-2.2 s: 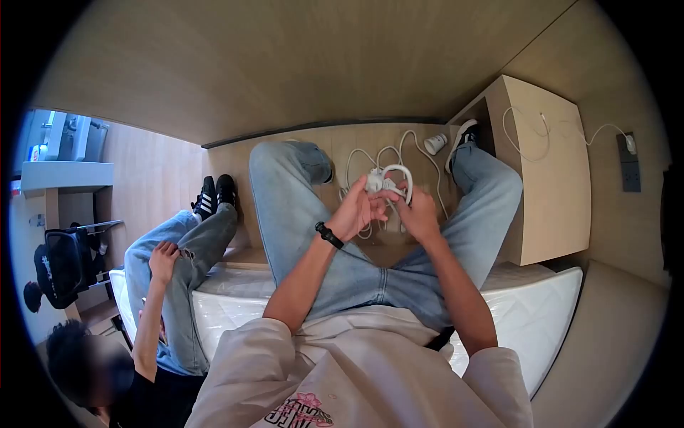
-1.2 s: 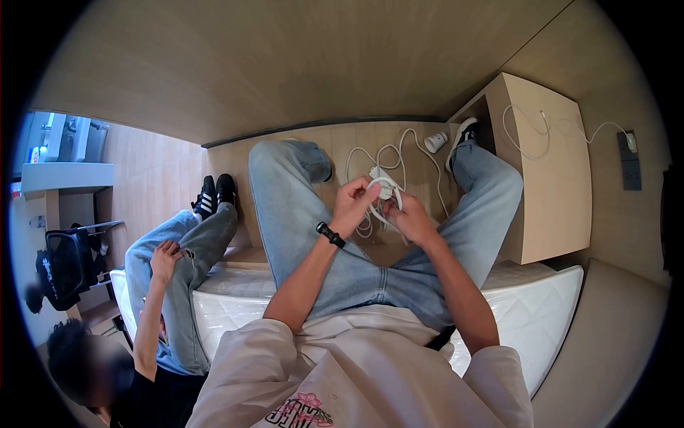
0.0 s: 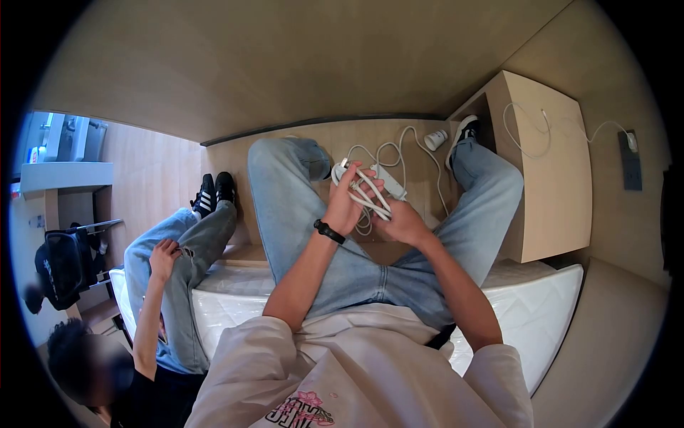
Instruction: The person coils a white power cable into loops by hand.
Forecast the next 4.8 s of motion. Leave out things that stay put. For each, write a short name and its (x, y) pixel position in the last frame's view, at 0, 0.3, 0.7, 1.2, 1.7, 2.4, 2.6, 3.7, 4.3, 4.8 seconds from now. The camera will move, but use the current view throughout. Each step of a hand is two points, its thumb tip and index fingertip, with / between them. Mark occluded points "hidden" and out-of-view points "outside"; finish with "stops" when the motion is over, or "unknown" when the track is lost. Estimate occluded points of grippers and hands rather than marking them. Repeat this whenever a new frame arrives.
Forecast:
thick white power cable: (363, 193) (358, 194) (350, 191) (350, 186) (390, 181) (422, 183) (430, 178) (415, 176) (417, 190) (415, 186)
left hand: (350, 165)/(361, 165) (356, 168)/(362, 183) (329, 160)/(337, 174) (362, 170)/(362, 185) (389, 200)/(388, 192) (405, 212)/(399, 214) (397, 193)/(401, 204) (390, 186)/(396, 210) (404, 203)/(404, 209) (399, 200)/(397, 208)
right hand: (377, 223)/(378, 219) (371, 229)/(375, 224) (380, 226)/(385, 215) (378, 228)/(379, 215) (387, 200)/(391, 174) (432, 170)/(433, 168) (445, 165)/(443, 165) (429, 167)/(442, 152) (424, 171)/(433, 161) (441, 165)/(433, 154)

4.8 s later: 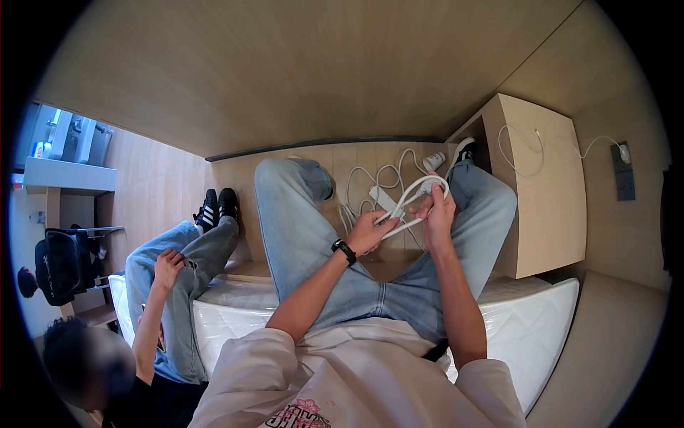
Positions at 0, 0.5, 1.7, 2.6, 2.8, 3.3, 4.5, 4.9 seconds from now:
thick white power cable: (411, 205) (410, 204) (392, 217) (384, 216) (380, 213) (375, 210) (391, 214) (396, 212)
left hand: (396, 219)/(394, 227) (394, 218)/(390, 220) (388, 228)/(391, 217) (384, 209)/(385, 207) (374, 200)/(375, 199) (361, 192)/(362, 192) (379, 211)/(373, 192) (395, 229)/(394, 219)
right hand: (435, 185)/(428, 176) (427, 192)/(427, 180) (397, 226)/(391, 208) (384, 226)/(388, 219) (385, 224)/(385, 215) (387, 225)/(386, 220) (411, 197)/(407, 209) (415, 199)/(414, 213)

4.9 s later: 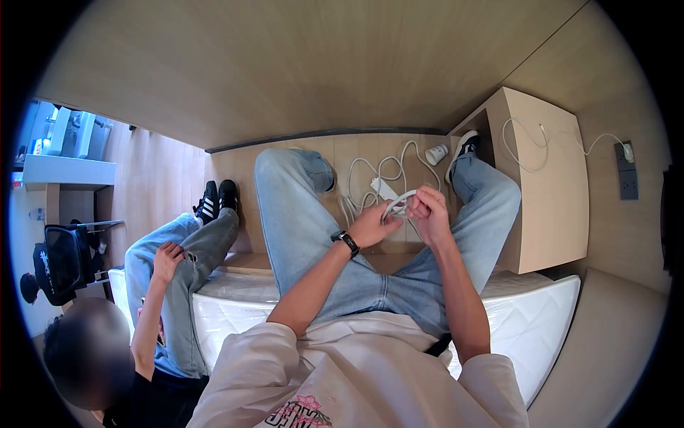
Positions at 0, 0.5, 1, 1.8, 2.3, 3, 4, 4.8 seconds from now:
thick white power cable: (400, 204) (417, 198) (371, 170) (395, 206) (396, 200) (394, 226) (361, 210) (425, 199)
left hand: (398, 221)/(397, 211) (399, 219)/(395, 213) (370, 195)/(369, 196) (395, 214)/(391, 201) (397, 212)/(390, 192) (409, 241)/(404, 215) (370, 184)/(373, 188) (396, 222)/(395, 213)
right hand: (419, 191)/(418, 205) (460, 178)/(449, 187) (416, 186)/(413, 179) (401, 211)/(395, 190) (410, 204)/(408, 198) (387, 224)/(386, 209) (384, 217)/(383, 192) (450, 174)/(447, 175)

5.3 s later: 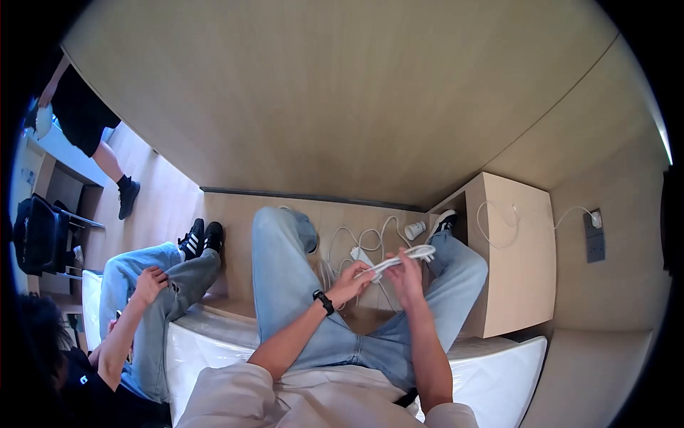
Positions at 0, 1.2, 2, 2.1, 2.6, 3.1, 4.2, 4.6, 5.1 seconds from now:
thick white power cable: (395, 261) (371, 270) (393, 270) (398, 271) (400, 276) (374, 267) (388, 260) (375, 258) (372, 269)
left hand: (374, 272)/(373, 274) (374, 276)/(369, 265) (380, 278)/(376, 273) (385, 287)/(380, 276) (380, 293)/(373, 274) (359, 275)/(355, 268) (374, 290)/(372, 283) (360, 286)/(357, 276) (357, 273)/(352, 267)
right hand: (403, 254)/(401, 252) (373, 274)/(375, 264) (397, 253)/(396, 246) (413, 249)/(410, 246) (437, 248)/(422, 251) (378, 275)/(379, 250) (384, 259)/(384, 250) (369, 279)/(362, 258) (382, 274)/(377, 267)

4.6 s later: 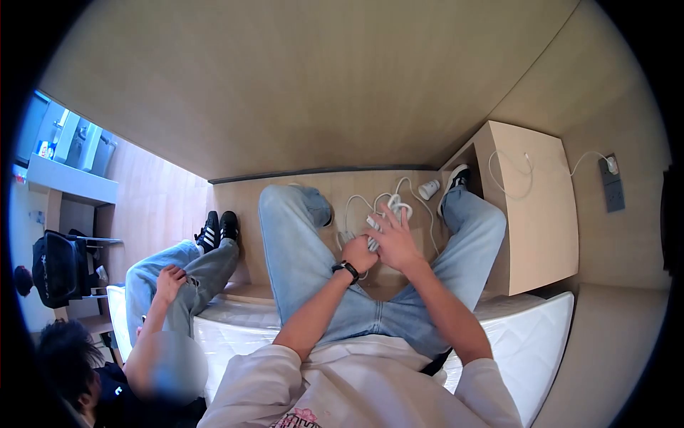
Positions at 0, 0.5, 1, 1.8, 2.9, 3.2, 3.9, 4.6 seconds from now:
thick white power cable: (387, 220) (385, 232) (382, 221) (363, 236) (385, 214) (356, 214) (384, 238) (390, 226)
left hand: (375, 252)/(371, 242) (370, 238)/(364, 233) (369, 220)/(371, 217) (366, 226)/(363, 222) (386, 256)/(385, 254) (375, 239)/(377, 242) (361, 220)/(370, 224) (389, 236)/(387, 220)
right hand: (382, 242)/(371, 221) (396, 237)/(390, 230) (391, 229)/(389, 220) (369, 257)/(366, 238) (376, 225)/(378, 218) (389, 225)/(387, 204) (383, 245)/(381, 235) (383, 222)/(383, 216)

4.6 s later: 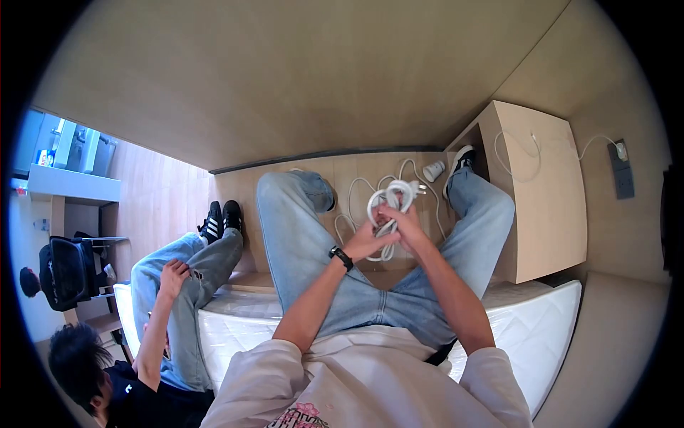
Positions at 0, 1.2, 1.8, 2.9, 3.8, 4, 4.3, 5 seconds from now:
thick white power cable: (391, 212) (361, 220) (382, 230) (378, 218) (420, 205) (420, 205) (415, 204) (412, 199)
left hand: (390, 223)/(388, 205) (370, 227)/(371, 227) (378, 244)/(375, 233) (373, 219)/(373, 214) (392, 235)/(389, 218) (402, 236)/(397, 217) (403, 242)/(394, 221) (398, 238)/(387, 209)
right hand: (384, 208)/(383, 201) (383, 217)/(382, 192) (392, 230)/(387, 219) (377, 231)/(376, 219) (427, 185)/(432, 180) (431, 184)/(433, 180) (423, 184)/(421, 178) (397, 193)/(396, 197)

